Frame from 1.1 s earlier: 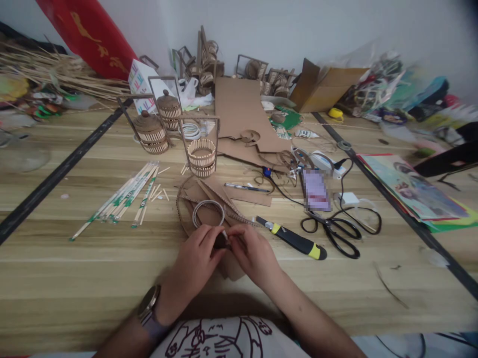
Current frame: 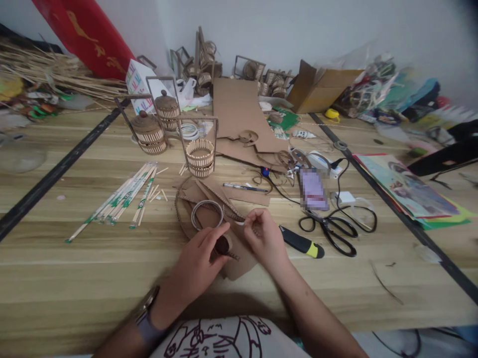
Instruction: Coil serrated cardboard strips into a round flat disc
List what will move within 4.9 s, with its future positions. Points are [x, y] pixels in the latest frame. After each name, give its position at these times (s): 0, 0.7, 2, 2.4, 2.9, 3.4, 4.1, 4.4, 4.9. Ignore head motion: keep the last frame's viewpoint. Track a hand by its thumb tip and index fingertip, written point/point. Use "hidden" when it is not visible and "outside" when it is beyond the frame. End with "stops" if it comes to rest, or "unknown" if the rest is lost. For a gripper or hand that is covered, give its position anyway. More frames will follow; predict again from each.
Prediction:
left hand: [219, 250]/[230, 227] [221, 248]/[226, 229] [215, 247]/[224, 227] [219, 252]/[228, 235] [219, 251]/[226, 234] [222, 254]/[230, 239] [222, 254]/[230, 234] [222, 252]/[228, 226] [221, 248]/[222, 228]
right hand: [248, 224]/[248, 221] [276, 209]/[268, 206] [234, 245]/[237, 252] [236, 245]/[241, 256] [240, 247]/[241, 261] [233, 243]/[240, 255] [231, 250]/[231, 229] [228, 248]/[229, 216] [229, 257]/[232, 215]

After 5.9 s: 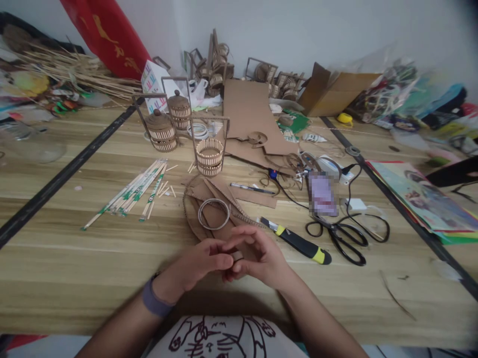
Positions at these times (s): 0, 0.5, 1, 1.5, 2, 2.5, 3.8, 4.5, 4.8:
coiled cardboard disc: [235, 259] [231, 248] [228, 241] [224, 233] [223, 232] [218, 249] [227, 257] [213, 249] [215, 251]
curved serrated cardboard strip: hidden [217, 198] [217, 198] [203, 191] [198, 194] [197, 196] [283, 174] [217, 152] [219, 152]
left hand: [235, 263]/[236, 269] [234, 253]/[233, 254] [232, 244]/[234, 242] [227, 234]/[231, 231] [227, 233]/[231, 233] [226, 253]/[223, 248] [223, 274]/[239, 259] [220, 260]/[218, 232] [222, 261]/[220, 233]
right hand: [236, 269]/[235, 233] [253, 217]/[251, 214] [254, 224]/[249, 214] [243, 229]/[242, 224] [249, 236]/[242, 234] [256, 224]/[252, 224] [252, 232]/[240, 228] [245, 225]/[242, 218] [247, 225]/[244, 224]

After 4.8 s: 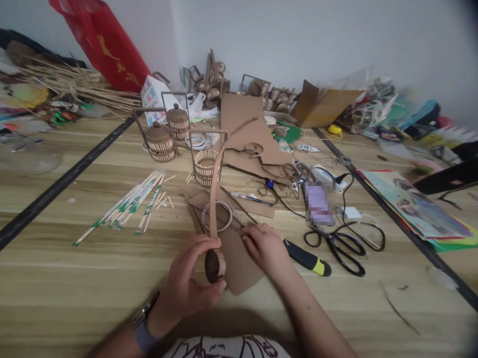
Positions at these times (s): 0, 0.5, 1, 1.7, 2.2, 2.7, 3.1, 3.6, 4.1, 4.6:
coiled cardboard disc: [214, 266] [221, 269] [225, 257] [223, 255] [228, 260] [227, 263] [227, 263] [227, 263] [223, 262] [219, 259]
curved serrated cardboard strip: [218, 165] [222, 176] [244, 178] [228, 196] stops
long straight serrated cardboard strip: [239, 211] [246, 214] [287, 217] [279, 231] [313, 230] [324, 235] [334, 237] [335, 244] [334, 247] [338, 238]
left hand: [221, 277]/[219, 246] [224, 278]/[227, 251] [226, 264]/[229, 245] [222, 254]/[234, 250] [218, 251]/[233, 263] [221, 246]/[235, 267] [222, 246]/[235, 271] [226, 248]/[232, 274] [219, 245]/[229, 265] [215, 240]/[228, 266]
right hand: [245, 236]/[242, 235] [258, 230]/[251, 224] [283, 215]/[282, 207] [261, 251]/[270, 232] [248, 253]/[269, 241] [247, 256]/[269, 245] [245, 257]/[268, 247] [244, 260]/[266, 250] [244, 261]/[263, 253] [265, 242]/[285, 239]

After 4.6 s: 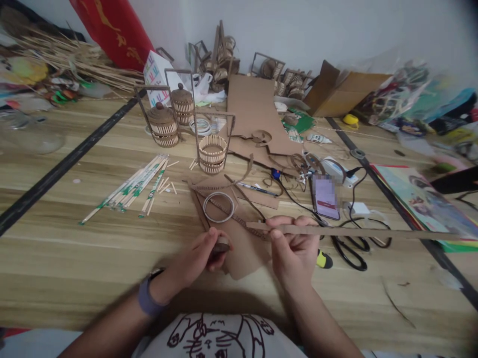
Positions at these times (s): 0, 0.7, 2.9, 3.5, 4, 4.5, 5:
long straight serrated cardboard strip: [355, 232] [344, 246] [277, 245] [287, 262] [255, 234] [256, 241] [257, 240]
left hand: [217, 227]/[229, 252] [216, 227]/[235, 253] [224, 244]/[228, 238] [220, 242]/[226, 240] [232, 248]/[225, 221] [222, 256]/[230, 226] [229, 253]/[234, 226]
right hand: [269, 232]/[290, 230] [249, 245]/[269, 241] [231, 251]/[228, 244] [234, 260]/[225, 247] [234, 253]/[228, 240] [238, 256]/[231, 238] [233, 256]/[225, 246]

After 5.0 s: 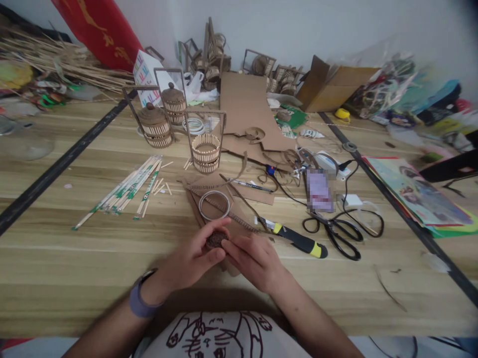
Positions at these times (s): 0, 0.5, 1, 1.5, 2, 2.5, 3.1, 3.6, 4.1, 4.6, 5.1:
coiled cardboard disc: [217, 240] [218, 237] [217, 245] [217, 251] [217, 240] [211, 234] [218, 242] [210, 230] [217, 253] [218, 257] [213, 244]
thin white tape roll: [214, 206] [214, 206] [214, 206] [214, 206] [214, 206] [214, 206] [214, 206] [214, 206] [219, 214] [226, 219] [213, 204]
long straight serrated cardboard strip: [252, 236] [259, 226] [251, 230] [244, 222] [253, 220] [252, 217] [269, 233] [253, 214] [269, 254] [277, 262] [267, 231]
left hand: [224, 250]/[230, 223] [228, 247]/[226, 219] [229, 256]/[231, 225] [229, 265]/[231, 244] [228, 248]/[227, 234] [220, 241]/[219, 224] [226, 251]/[228, 223] [215, 237]/[218, 215] [218, 263]/[228, 238] [216, 269]/[228, 249] [215, 250]/[220, 230]
right hand: [229, 254]/[221, 243] [231, 248]/[223, 241] [229, 251]/[222, 242] [231, 250]/[221, 242] [235, 245]/[225, 234] [239, 249]/[235, 248] [228, 249]/[225, 236] [225, 224]/[215, 211] [235, 226]/[223, 213] [251, 216]/[252, 195] [262, 208]/[270, 191]

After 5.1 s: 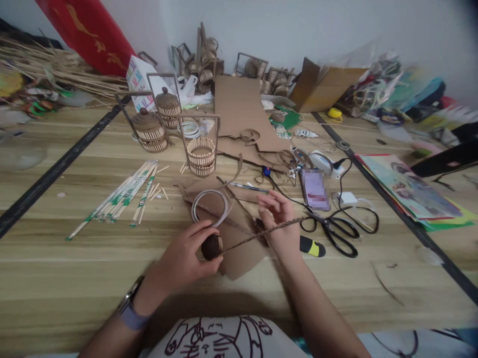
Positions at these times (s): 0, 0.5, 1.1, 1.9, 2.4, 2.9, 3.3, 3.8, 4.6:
coiled cardboard disc: [211, 248] [218, 257] [222, 260] [222, 250] stops
thin white tape roll: [210, 208] [221, 219] [221, 219] [216, 216] stops
long straight serrated cardboard strip: [265, 233] [271, 250] [283, 261] [283, 257] [280, 258] [282, 259] [281, 255] [284, 261] [286, 298]
left hand: [213, 254]/[218, 234] [218, 266]/[227, 245] [221, 268]/[231, 248] [225, 260]/[231, 237] [228, 257]/[228, 240] [226, 256]/[226, 241] [225, 257]/[225, 239] [223, 257]/[226, 240] [220, 251]/[230, 240]
right hand: [259, 210]/[266, 193] [245, 222]/[235, 210] [245, 220]/[256, 211] [249, 225]/[253, 213] [235, 239]/[233, 222] [230, 242]/[231, 223] [228, 241]/[232, 223] [227, 241]/[232, 222] [226, 244]/[231, 212]

